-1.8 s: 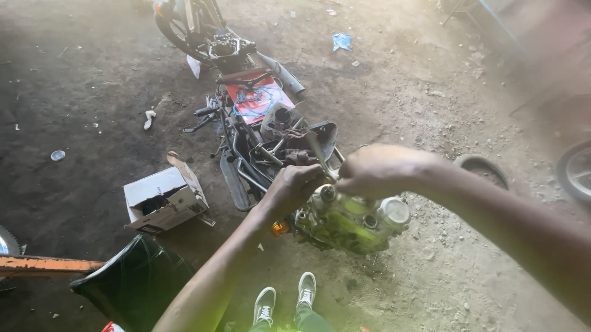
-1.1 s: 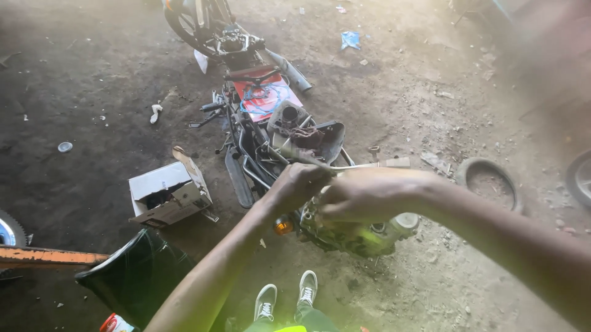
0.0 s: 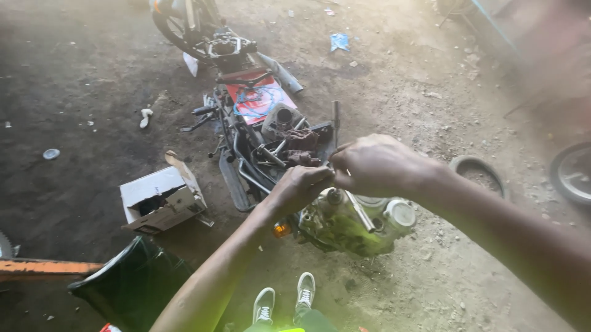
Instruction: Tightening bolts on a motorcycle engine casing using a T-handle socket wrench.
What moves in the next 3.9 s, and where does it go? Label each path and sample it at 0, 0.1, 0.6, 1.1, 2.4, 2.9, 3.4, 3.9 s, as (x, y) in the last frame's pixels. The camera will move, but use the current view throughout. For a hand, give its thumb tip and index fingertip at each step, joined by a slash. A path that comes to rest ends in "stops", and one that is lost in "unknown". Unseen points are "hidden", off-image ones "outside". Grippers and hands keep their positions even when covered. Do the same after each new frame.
metal T-handle socket wrench: (338, 173) (338, 171) (337, 162) (368, 144) (358, 151) (358, 142) (345, 167) (332, 170)
left hand: (330, 183)/(332, 182) (328, 184)/(331, 182) (330, 228)/(322, 191) (343, 201)/(330, 168) (350, 178)/(332, 161) (335, 179)/(326, 159) (320, 197)/(318, 176) (315, 199)/(313, 178)
right hand: (338, 176)/(338, 178) (344, 172)/(325, 170) (324, 175)/(323, 173) (355, 160)/(353, 161) (335, 146)/(345, 153) (340, 136)/(333, 131) (329, 181)/(325, 177) (332, 185)/(317, 186)

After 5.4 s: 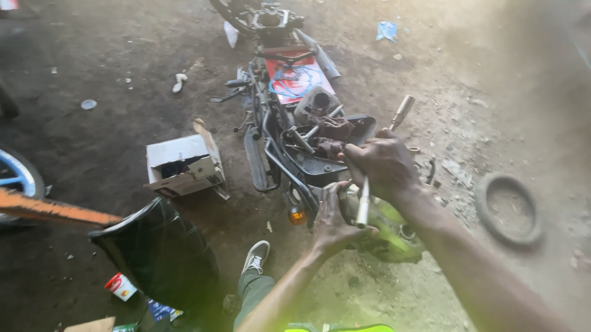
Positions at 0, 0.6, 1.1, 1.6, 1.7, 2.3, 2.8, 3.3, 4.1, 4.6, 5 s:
metal T-handle socket wrench: (375, 164) (382, 169) (377, 161) (368, 169) (363, 151) (398, 199) (382, 199) (389, 201) (434, 241) (424, 245) (426, 233)
left hand: (372, 236)/(345, 185) (372, 234)/(346, 181) (372, 234)/(346, 182) (372, 233)/(345, 185) (372, 229)/(344, 181) (355, 226)/(348, 199) (376, 243)/(344, 178) (368, 233)/(348, 181) (388, 248)/(393, 244) (392, 248)/(394, 238) outside/(477, 308)
right hand: (347, 162)/(355, 165) (365, 181)/(367, 180) (353, 179)/(357, 178) (340, 167)/(355, 173) (337, 164)/(350, 168) (380, 216)/(374, 215) (369, 212)/(372, 218) (359, 195)/(369, 204) (409, 248)/(416, 249) (406, 246)/(404, 251) (400, 235)/(400, 233)

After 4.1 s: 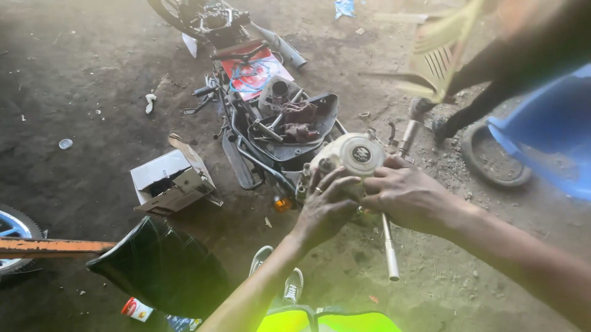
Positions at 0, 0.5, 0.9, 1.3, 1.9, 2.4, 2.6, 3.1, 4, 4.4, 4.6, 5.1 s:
metal T-handle socket wrench: (388, 194) (378, 200) (381, 189) (383, 196) (383, 186) (432, 196) (447, 204) (453, 203) (442, 198) (439, 192) (452, 160) (463, 157)
left hand: (357, 211)/(358, 206) (359, 211)/(357, 200) (417, 270)/(410, 239) (418, 249)/(399, 262) (397, 243)/(366, 261) (409, 230)/(402, 258) (389, 212)/(403, 253) (429, 217)/(442, 226) (412, 187)/(395, 203) (422, 196)/(398, 186) (448, 174)/(417, 164) (452, 173)/(433, 178)
right hand: (368, 206)/(374, 205) (363, 204)/(363, 209) (357, 195)/(359, 194) (350, 179)/(369, 197) (379, 187)/(378, 185) (429, 186)/(438, 178) (446, 189)/(453, 181) (448, 191)/(445, 176) (447, 198)/(448, 190) (457, 186)/(457, 178) (481, 161)/(480, 152) (471, 150)/(467, 144)

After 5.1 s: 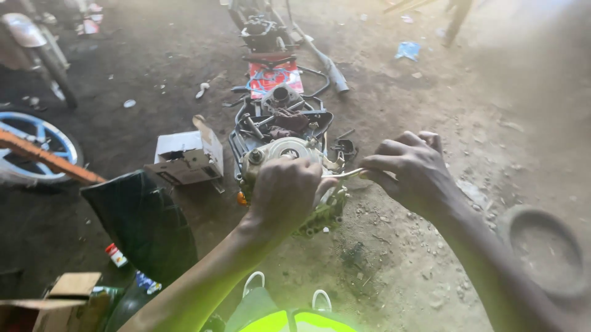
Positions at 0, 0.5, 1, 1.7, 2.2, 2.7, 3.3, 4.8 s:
metal T-handle socket wrench: (347, 174) (350, 181) (341, 179) (340, 135) (334, 129) (337, 125) (335, 126) (335, 134)
left hand: (329, 186)/(309, 184) (329, 194)/(309, 199) (326, 186)/(301, 183) (329, 147)/(303, 141) (325, 149)/(308, 161) (319, 138)/(298, 149) (321, 96)/(293, 116) (325, 140)/(303, 148)
right hand: (359, 171)/(357, 163) (353, 179)/(359, 176) (351, 182)/(354, 178) (355, 139)/(355, 132) (339, 121)/(341, 120) (346, 127)/(350, 121) (362, 128)/(360, 127) (344, 130)/(348, 130)

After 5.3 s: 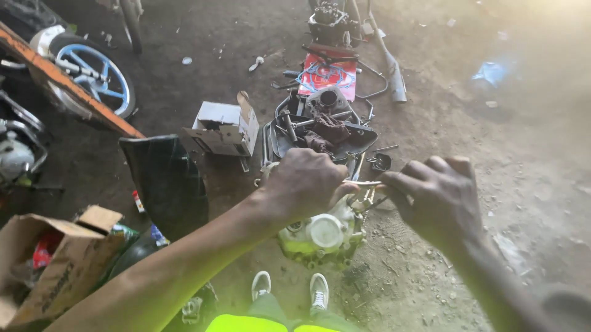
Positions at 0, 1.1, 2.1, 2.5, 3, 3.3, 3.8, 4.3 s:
metal T-handle socket wrench: (366, 184) (346, 138) (356, 148) (347, 140) (363, 146) (360, 152) (355, 146) (345, 152)
left hand: (354, 190)/(329, 188) (339, 156)/(317, 165) (347, 110)/(317, 121) (370, 83)/(343, 99) (338, 155)/(312, 162) (342, 136)/(310, 153) (339, 126)/(317, 143) (348, 116)/(320, 124)
right hand: (385, 177)/(384, 175) (359, 128)/(353, 125) (378, 180)/(368, 164) (362, 191)/(358, 164) (382, 144)/(379, 143) (385, 161)/(372, 155) (371, 161)/(358, 165) (359, 168)/(345, 166)

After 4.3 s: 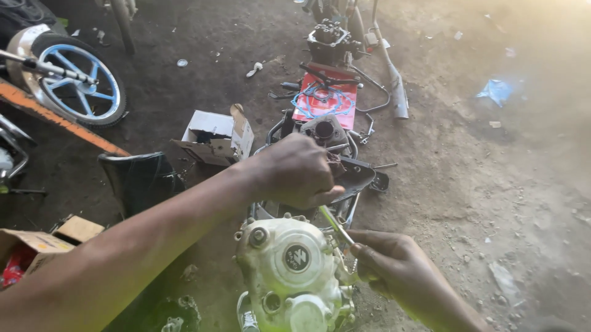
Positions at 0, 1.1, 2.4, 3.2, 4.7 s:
metal T-handle socket wrench: (337, 227) (301, 203) (289, 201) (264, 189) (242, 212)
left hand: (345, 189)/(312, 189) (280, 207)/(263, 210) (276, 212)/(258, 218) (247, 199)/(232, 205) (231, 205)/(188, 224)
right hand: (352, 252)/(337, 238) (329, 204)/(314, 201) (308, 199)/(291, 197) (289, 188)/(270, 186) (267, 216)/(266, 212)

